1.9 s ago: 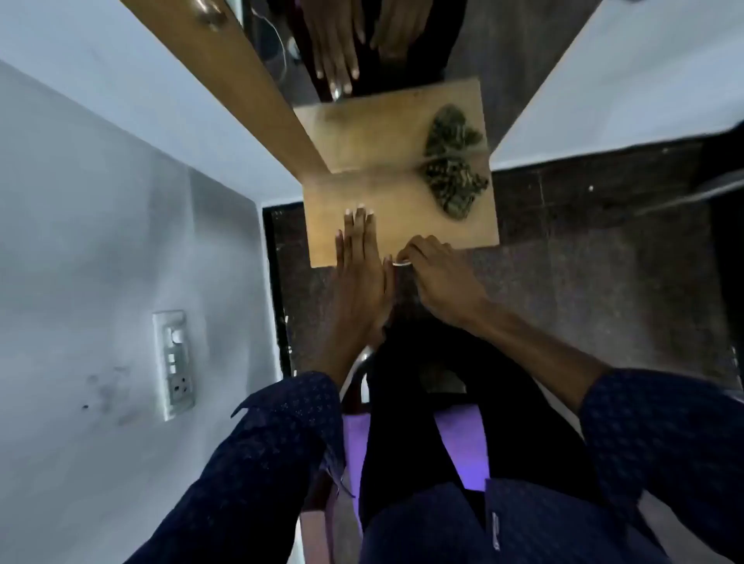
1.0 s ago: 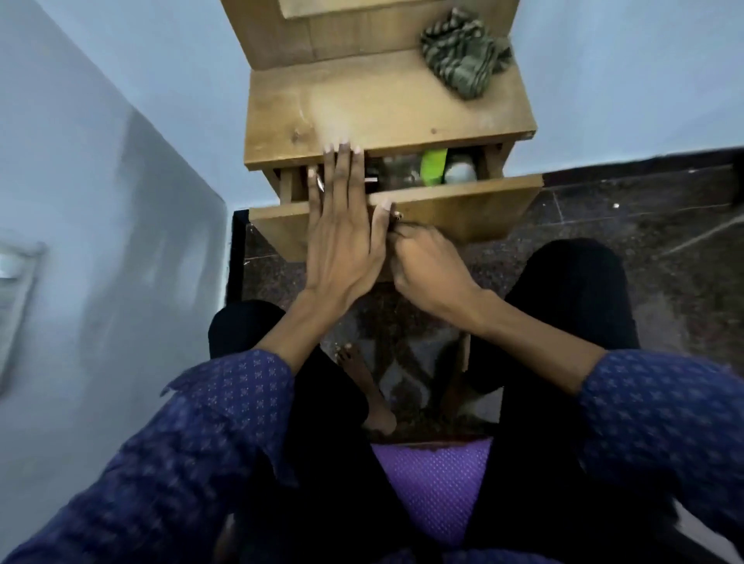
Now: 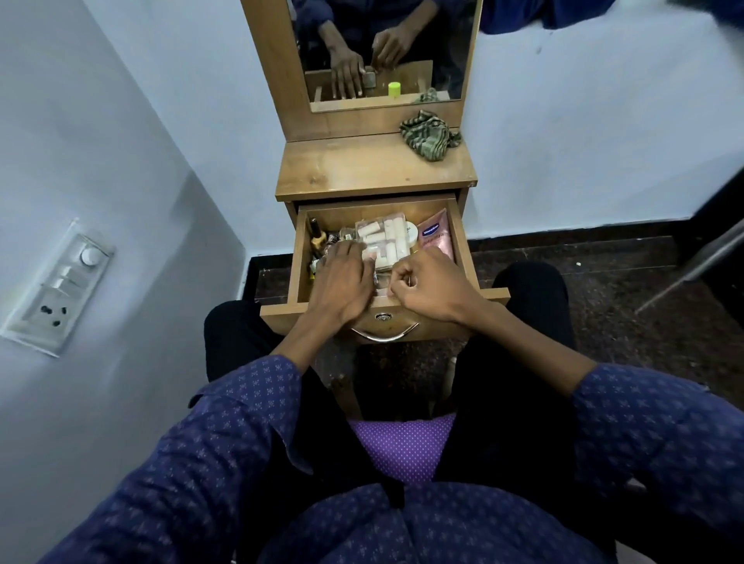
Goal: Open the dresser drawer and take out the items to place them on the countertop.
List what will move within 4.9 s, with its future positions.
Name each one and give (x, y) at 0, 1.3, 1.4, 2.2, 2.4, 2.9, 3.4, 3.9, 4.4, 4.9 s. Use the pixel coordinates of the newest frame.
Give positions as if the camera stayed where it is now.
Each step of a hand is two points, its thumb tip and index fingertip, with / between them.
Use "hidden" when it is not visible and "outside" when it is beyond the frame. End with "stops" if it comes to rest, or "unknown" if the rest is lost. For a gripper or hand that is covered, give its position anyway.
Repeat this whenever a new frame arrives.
clear plastic box with white pieces: (384, 241) (382, 236) (384, 234) (373, 223) (358, 202) (325, 184) (315, 159) stops
left hand: (369, 256)/(360, 252) (368, 245)/(361, 236) (367, 244)/(362, 237) (327, 221)/(332, 219) (311, 204)/(315, 200) (280, 191)/(282, 185) (275, 173)/(276, 165) (281, 176)/(274, 159) (314, 215)/(305, 214) (313, 228)/(307, 218)
right hand: (399, 282)/(395, 298) (395, 244)/(405, 234) (401, 240)/(411, 231) (414, 211)/(411, 210) (397, 191)/(397, 197) (344, 196)/(349, 184) (344, 164)/(342, 153) (343, 160)/(342, 145) (346, 225)/(346, 225) (355, 259)/(366, 263)

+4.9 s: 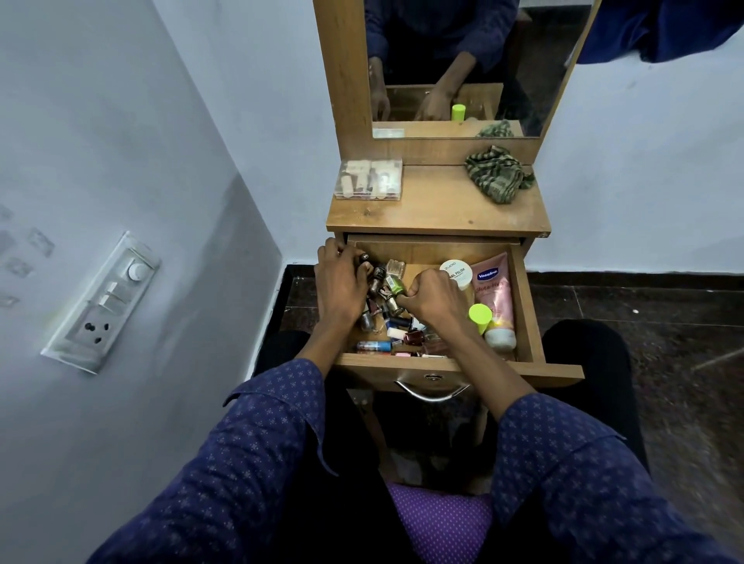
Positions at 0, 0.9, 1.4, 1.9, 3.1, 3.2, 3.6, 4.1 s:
orange nail polish with black cap: (363, 262) (342, 195) stops
green nail polish with black cap: (398, 290) (367, 198) stops
clear bottle with wide dark cap: hidden hidden hidden (375, 284) hidden hidden (380, 223) (376, 210)
small brown glitter nail polish: hidden (390, 302) (390, 302) (392, 303) (397, 267) (393, 261) (405, 230) (404, 199)
left hand: (362, 263)/(356, 251) (341, 182)/(337, 183) (345, 183)/(339, 181) (371, 262)/(368, 264) (382, 268)/(372, 263) (383, 263)/(371, 256) (383, 230)/(371, 222) (381, 213)/(366, 204)
right hand: (403, 300)/(414, 306) (361, 188)/(374, 184) (365, 199)/(374, 191) (398, 287)/(401, 293) (402, 284)/(416, 279) (402, 278)/(415, 271) (406, 232)/(412, 222) (406, 195)/(418, 197)

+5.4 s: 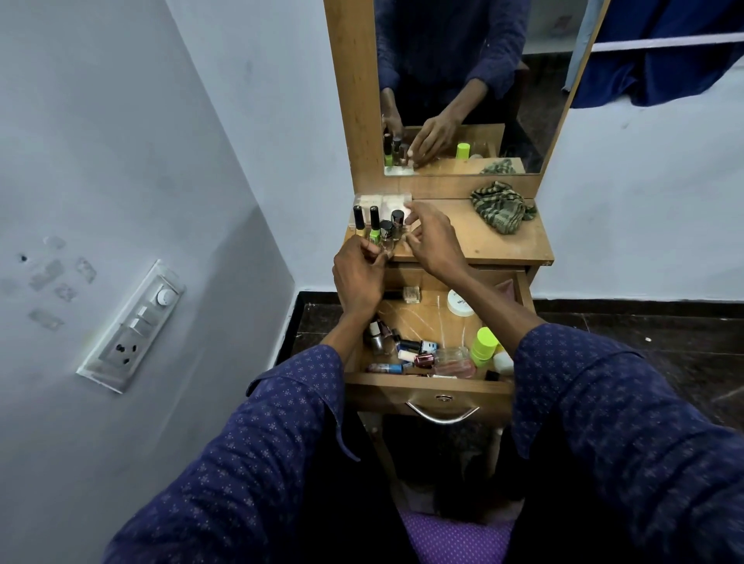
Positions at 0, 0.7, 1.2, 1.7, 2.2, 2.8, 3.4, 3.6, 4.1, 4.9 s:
silver nail polish bottle: (375, 337) (379, 345) (387, 335) (430, 242) (421, 198) stops
clear nail polish with tall black cap: (407, 294) (395, 294) (408, 300) (444, 218) (439, 195) stops
light blue nail polish with black cap: (425, 347) (425, 347) (425, 347) (425, 347) (425, 347) (425, 347) (425, 347) (425, 347) (415, 342) (417, 327)
left hand: (389, 253)/(378, 253) (375, 331)/(373, 317) (383, 325)/(387, 320) (429, 232)/(432, 220) (415, 192)/(421, 191) (419, 191)/(422, 179) (412, 280)/(407, 280) (391, 314)/(388, 306) (391, 336)/(383, 306) (402, 333)/(401, 314)
right hand: (408, 238)/(405, 209) (410, 299)/(408, 297) (408, 298)/(415, 293) (445, 217)/(452, 212) (443, 188)/(449, 187) (445, 197)/(450, 187) (420, 298)/(419, 298) (410, 329)/(414, 327) (415, 347)/(417, 341) (419, 322)/(422, 318)

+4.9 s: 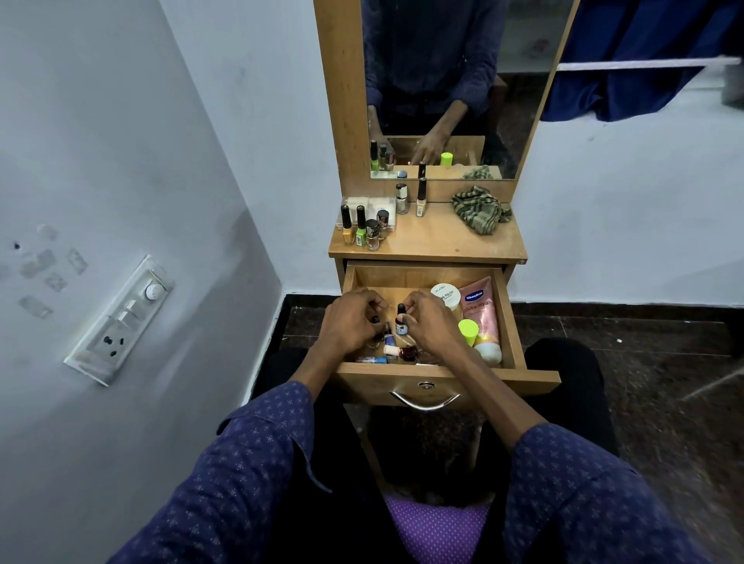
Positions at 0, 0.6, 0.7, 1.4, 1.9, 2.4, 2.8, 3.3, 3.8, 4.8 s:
maroon nail polish with black cap: (375, 316) (387, 274) (396, 252) (399, 232) stops
light blue nail polish with black cap: (401, 322) (406, 281) (412, 261) (412, 214) stops
yellow lip balm tube: (359, 326) (359, 326) (359, 326) (359, 326) (359, 326) (364, 326) (368, 326) (372, 326) (374, 284) (414, 207)
small blue spray bottle: (388, 337) (388, 337) (388, 337) (388, 337) (388, 337) (388, 337) (388, 332) (393, 316) (407, 282) (437, 207)
left hand: (386, 327)/(386, 309) (388, 285)/(396, 274) (395, 259)/(403, 244) (404, 213)/(409, 206) (405, 241)/(409, 233) (363, 314)/(366, 300) (375, 339)/(368, 306) (363, 322)/(372, 308) (373, 284)/(370, 282) (402, 216)/(414, 204)
right hand: (403, 317)/(405, 313) (406, 278)/(412, 272) (412, 257)/(419, 253) (411, 205)/(416, 206) (417, 245)/(419, 239) (389, 328)/(402, 331) (382, 340)/(404, 336) (389, 318)/(404, 320) (409, 285)/(416, 289) (438, 211)/(445, 211)

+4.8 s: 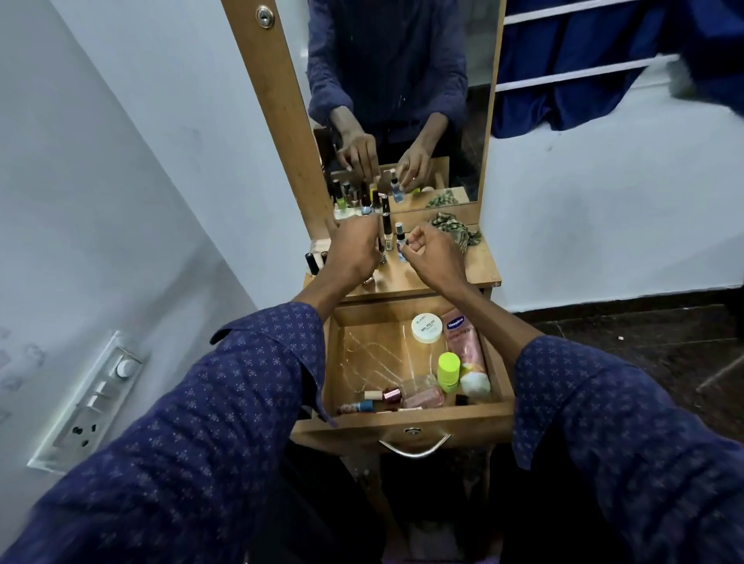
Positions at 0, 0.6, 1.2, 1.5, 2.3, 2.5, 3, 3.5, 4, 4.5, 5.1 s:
dark red nail polish with white cap: (385, 395) (385, 395) (385, 395) (385, 395) (387, 395) (389, 395) (385, 383) (367, 370) (369, 372) (370, 344) (376, 270)
clear bottle with metallic pink cap: (416, 387) (416, 387) (416, 387) (416, 387) (411, 385) (409, 385) (406, 383) (387, 350) (394, 353) (400, 318) (401, 255)
left hand: (368, 256)/(377, 243) (375, 255)/(375, 240) (387, 285)/(388, 274) (370, 357)/(374, 354) (372, 395)/(371, 384) (378, 397)/(373, 385) (375, 387)/(370, 377) (369, 373)/(366, 363) (366, 378)/(368, 366) (374, 359)/(370, 344) (384, 281)/(379, 277)
right hand: (403, 247)/(411, 245) (395, 249)/(401, 246) (396, 288)/(397, 288) (390, 371)/(388, 372) (405, 398)/(398, 388) (423, 387)/(398, 381) (411, 384)/(404, 373) (389, 362)/(393, 349) (396, 364)/(395, 352) (400, 329)/(401, 323) (397, 264)/(406, 238)

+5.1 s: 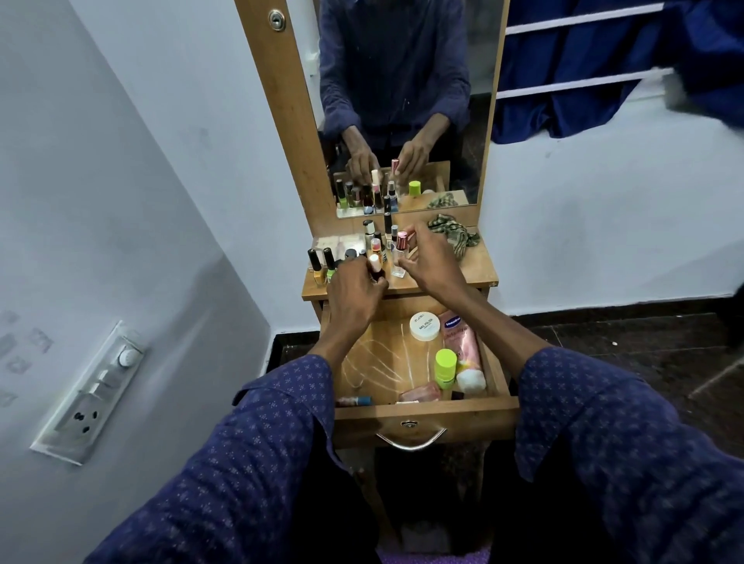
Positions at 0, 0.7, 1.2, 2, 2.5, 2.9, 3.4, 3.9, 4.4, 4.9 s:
round white cream jar: (424, 326) (424, 326) (424, 327) (428, 328) (422, 311) (411, 286) (408, 277) (407, 269) stops
lime green bottle: (445, 367) (445, 367) (445, 367) (446, 368) (445, 353) (444, 289) (414, 236) (402, 226) stops
left hand: (384, 278)/(379, 274) (381, 284)/(364, 266) (424, 343)/(413, 316) (437, 341)/(419, 318) (430, 328)/(412, 307) (420, 301)/(401, 282) (415, 287)/(396, 273) (410, 281)/(395, 269) (398, 339)/(395, 331) (353, 391)/(367, 386)
right hand: (397, 262)/(406, 236) (396, 273)/(409, 249) (425, 353)/(438, 338) (438, 374)/(441, 353) (437, 356)/(447, 328) (434, 283)/(454, 260) (407, 233)/(421, 214) (396, 225)/(405, 204) (414, 266)/(417, 258) (419, 396)/(412, 389)

